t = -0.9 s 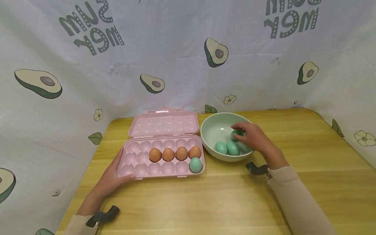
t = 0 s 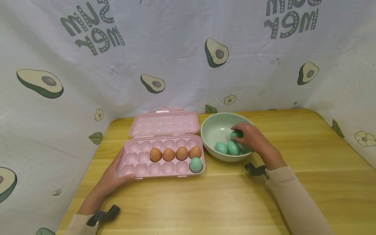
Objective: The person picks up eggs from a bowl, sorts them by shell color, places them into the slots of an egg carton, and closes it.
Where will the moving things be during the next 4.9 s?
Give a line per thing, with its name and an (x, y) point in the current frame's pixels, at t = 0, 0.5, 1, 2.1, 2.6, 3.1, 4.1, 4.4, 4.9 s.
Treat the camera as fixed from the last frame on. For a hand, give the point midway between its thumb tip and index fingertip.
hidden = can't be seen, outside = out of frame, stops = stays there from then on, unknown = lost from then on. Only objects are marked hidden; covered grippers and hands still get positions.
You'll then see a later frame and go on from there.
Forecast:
green egg: (236, 136) (234, 138) (234, 139) (234, 139) (234, 137) (235, 135) (231, 130) (229, 129) (224, 130)
right hand: (240, 135) (239, 137) (239, 139) (239, 139) (239, 137) (240, 133) (237, 128) (235, 127) (231, 128)

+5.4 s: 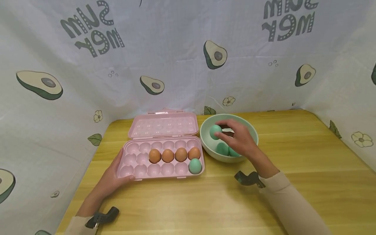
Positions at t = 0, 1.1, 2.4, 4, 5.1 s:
green egg: (216, 132) (201, 140) (191, 151) (183, 162) (182, 166)
right hand: (223, 130) (210, 139) (197, 150) (189, 163) (188, 165)

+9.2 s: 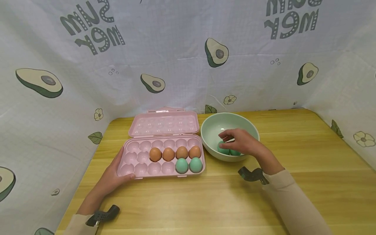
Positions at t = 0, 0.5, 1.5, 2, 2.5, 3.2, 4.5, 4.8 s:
green egg: (223, 148) (220, 148) (221, 148) (221, 148) (221, 148) (221, 146) (219, 136) (218, 134)
right hand: (227, 143) (225, 144) (224, 148) (224, 149) (225, 150) (224, 146) (224, 133) (223, 132)

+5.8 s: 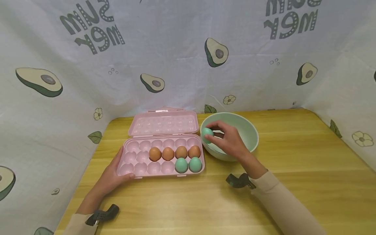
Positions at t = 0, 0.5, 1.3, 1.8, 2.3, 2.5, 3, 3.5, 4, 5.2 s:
green egg: (207, 135) (198, 135) (185, 134) (178, 136) (172, 140) (171, 141) (171, 143) (170, 146) (169, 148) (167, 160)
right hand: (212, 133) (202, 132) (190, 132) (182, 134) (176, 137) (175, 138) (175, 141) (174, 144) (172, 147) (169, 159)

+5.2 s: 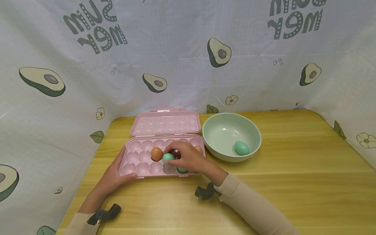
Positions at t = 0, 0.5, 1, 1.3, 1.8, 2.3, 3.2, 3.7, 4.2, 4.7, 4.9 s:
right hand: (171, 160) (172, 163) (172, 165) (173, 165) (173, 163) (175, 160) (187, 145) (201, 140) (222, 136) (234, 132) (236, 132)

